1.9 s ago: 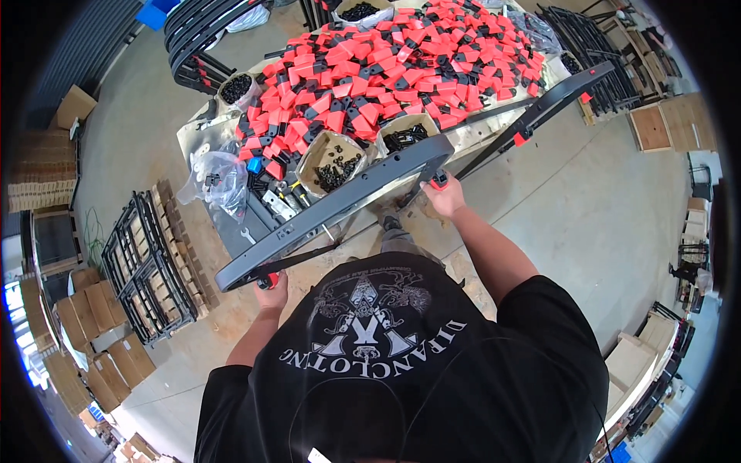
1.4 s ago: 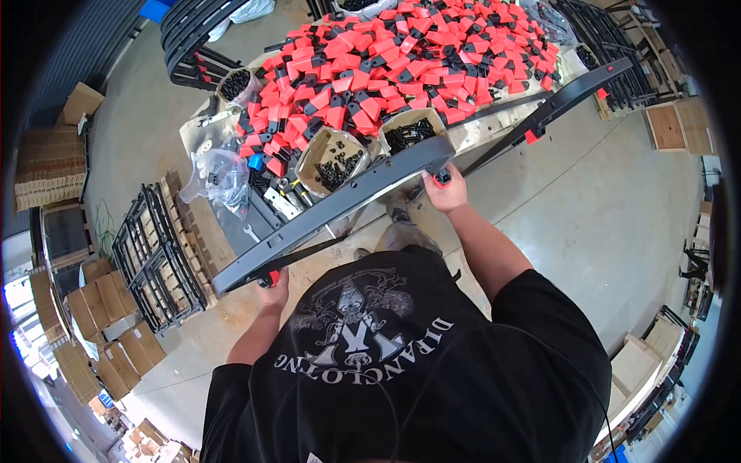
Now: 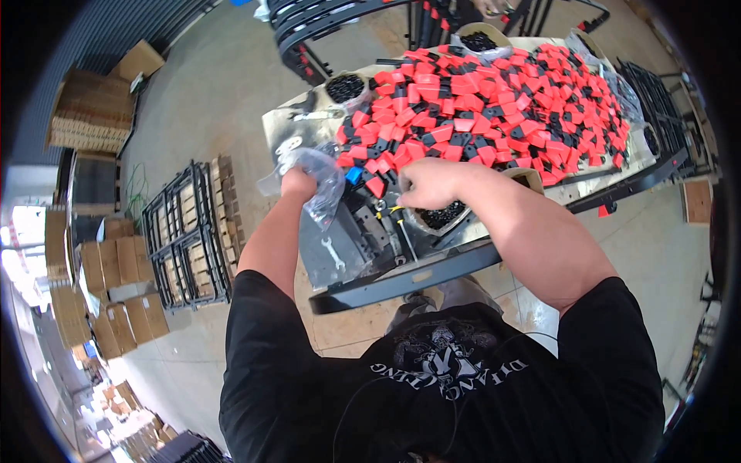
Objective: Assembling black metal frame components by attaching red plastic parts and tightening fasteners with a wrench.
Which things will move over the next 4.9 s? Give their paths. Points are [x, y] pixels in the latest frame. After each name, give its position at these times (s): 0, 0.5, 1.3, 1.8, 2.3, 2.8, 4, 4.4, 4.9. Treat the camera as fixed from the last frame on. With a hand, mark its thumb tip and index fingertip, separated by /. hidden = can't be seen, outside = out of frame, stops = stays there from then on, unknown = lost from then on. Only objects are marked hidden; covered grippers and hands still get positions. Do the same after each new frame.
black metal frame with red fittings: [417, 278] [417, 278] [441, 266] [445, 263] [445, 260] [442, 261] [462, 251] [439, 267] [462, 246]
small red plastic insert: hidden [293, 179] [398, 274] [399, 270] [413, 269] [413, 267] hidden hidden hidden
left hand: [309, 176]/[304, 171] [301, 183]/[296, 176] [401, 282]/[394, 265] [405, 284]/[397, 266] [412, 281]/[411, 265] [402, 281]/[408, 254] [481, 270]/[448, 246] [477, 242]/[466, 234] [473, 258]/[463, 233]
right hand: [401, 205]/[410, 196] [397, 200]/[404, 190] [398, 182]/[410, 173] [397, 179]/[407, 170] [395, 181]/[401, 164] [395, 181]/[399, 162] [390, 180]/[397, 166] [394, 180]/[399, 162] [392, 180]/[400, 168]

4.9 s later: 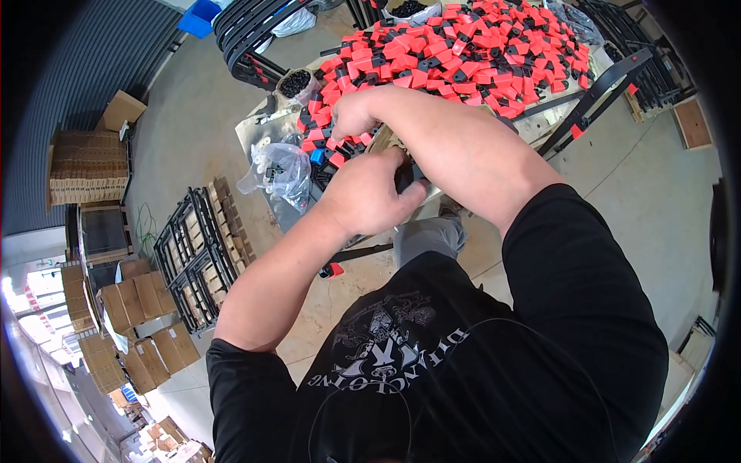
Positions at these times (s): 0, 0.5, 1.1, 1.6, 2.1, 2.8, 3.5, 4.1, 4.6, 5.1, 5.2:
black metal frame with red fittings: [405, 179] [420, 177] [381, 192] [378, 194] [373, 190] [428, 214] [577, 138] [624, 83] [603, 84] stops
small red plastic insert: hidden hidden [361, 203] [357, 206] [356, 204] [421, 229] [632, 152] [652, 104] hidden hidden hidden
left hand: [413, 186]/[403, 167] [424, 189]/[398, 161] [353, 200]/[355, 206] [349, 209]/[354, 201] [306, 232]/[303, 241] [336, 242]/[335, 259] [594, 139]/[583, 163] [635, 110]/[624, 124] [608, 91]/[595, 83] [440, 324]/[439, 326] [435, 340]/[439, 345]
right hand: [340, 142]/[350, 132] [342, 144]/[351, 132] [340, 138]/[355, 130] [340, 138]/[358, 131] [347, 134]/[362, 120] [443, 125]/[446, 116] [667, 136]/[657, 144] [645, 245]/[638, 249] [604, 283]/[602, 290] [593, 226]/[596, 230] [587, 225]/[591, 229]

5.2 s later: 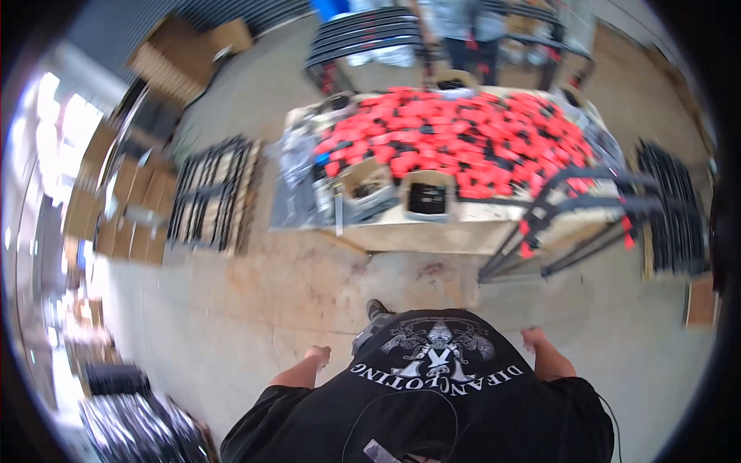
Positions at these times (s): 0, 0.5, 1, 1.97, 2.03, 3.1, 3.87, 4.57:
left hand: [330, 350]/[331, 357] [299, 363]/[303, 366] [289, 371]/[290, 375] [205, 278]/[207, 285] [200, 267]/[203, 275] [201, 227]/[203, 231] [198, 208]/[203, 210] [207, 223]/[209, 227]
right hand: [520, 334]/[524, 341] [379, 279]/[388, 276] [272, 247]/[279, 243] [294, 195]/[297, 195] [292, 194]/[295, 196] [251, 139]/[253, 137] [231, 144]/[235, 144] [239, 151]/[239, 152]

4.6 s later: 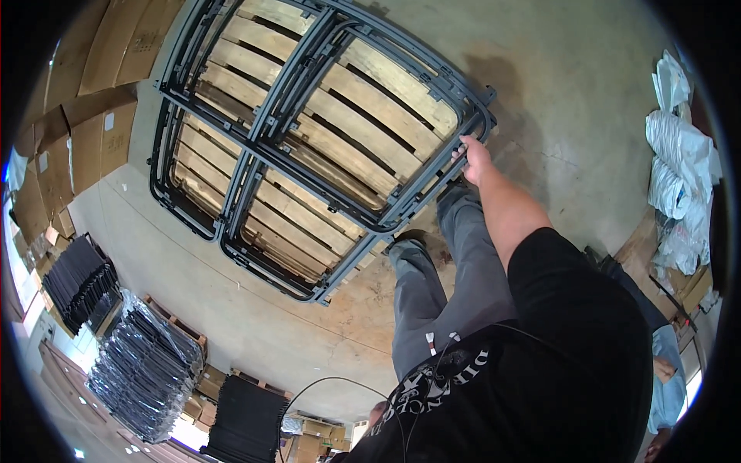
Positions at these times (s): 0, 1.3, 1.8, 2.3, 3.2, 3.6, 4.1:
plain black metal frame: [388, 220] [266, 406] [305, 411] [369, 426] [424, 461] [445, 460] outside
left hand: [385, 402]/[388, 404] [341, 374]/[347, 374] [356, 395]/[359, 398] [381, 419]/[380, 422] [408, 459]/[402, 457] outside outside
right hand: [459, 140]/[459, 146] outside outside outside outside outside outside

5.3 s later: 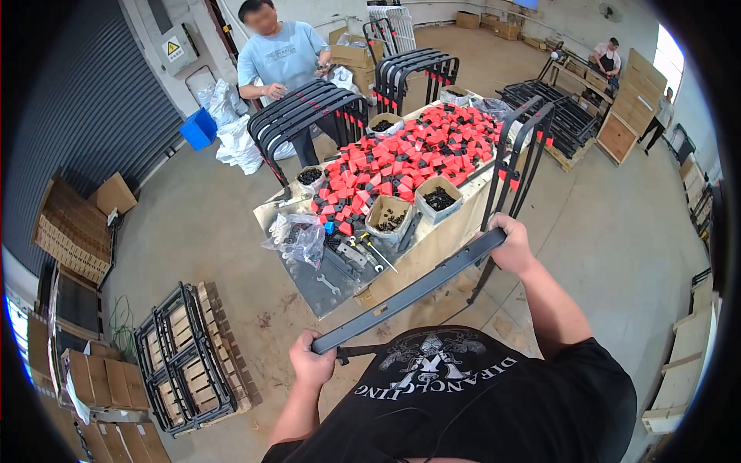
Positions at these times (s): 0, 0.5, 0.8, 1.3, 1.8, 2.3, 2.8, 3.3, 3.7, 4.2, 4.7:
plain black metal frame: [411, 294] [408, 264] [390, 246] [386, 248] [391, 230] [387, 228] [384, 221] [392, 220] [403, 216] stops
left hand: [331, 342]/[322, 341] [339, 313]/[330, 308] [315, 292]/[309, 289] [302, 287]/[300, 291] [322, 277]/[318, 277] [322, 278]/[317, 273] [317, 268]/[314, 266] [346, 245]/[325, 227] [360, 220]/[349, 227] stops
right hand: [480, 235]/[495, 236] [460, 218]/[472, 215] [449, 211]/[451, 205] [445, 209]/[448, 202] [446, 194]/[448, 188] [442, 188]/[444, 184] [438, 185]/[438, 179] [449, 168]/[445, 170] [433, 217]/[421, 206] [428, 215]/[423, 210] [432, 215]/[432, 214]

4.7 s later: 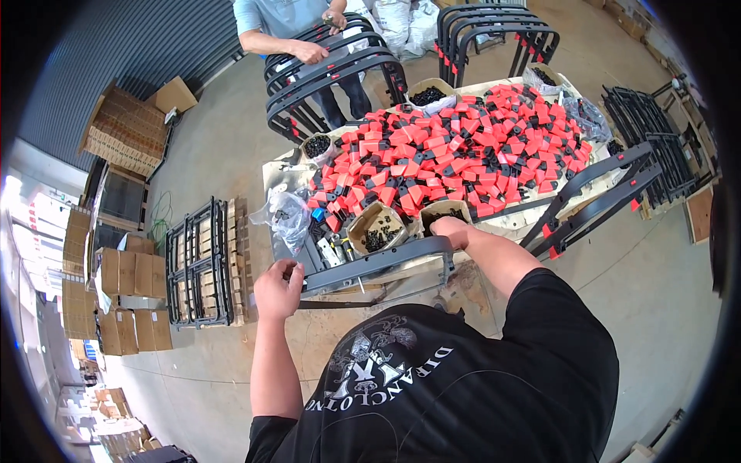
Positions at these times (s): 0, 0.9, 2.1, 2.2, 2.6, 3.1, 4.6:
plain black metal frame: [370, 264] [370, 254] [352, 263] stops
handful of black bolts: hidden [452, 222] [491, 264] [495, 271] [512, 307] [520, 317] [427, 293]
left hand: [301, 267]/[295, 267] [295, 262]/[291, 261] [367, 302]/[363, 298] [375, 281]/[369, 274] [393, 236]/[389, 228] [394, 239]/[391, 232] [416, 289]/[418, 278]
right hand: [435, 242]/[440, 238] [455, 211]/[450, 212] [489, 247]/[485, 246] [492, 258]/[487, 254] [511, 305]/[508, 298] [518, 313]/[518, 306] [424, 278]/[416, 288]

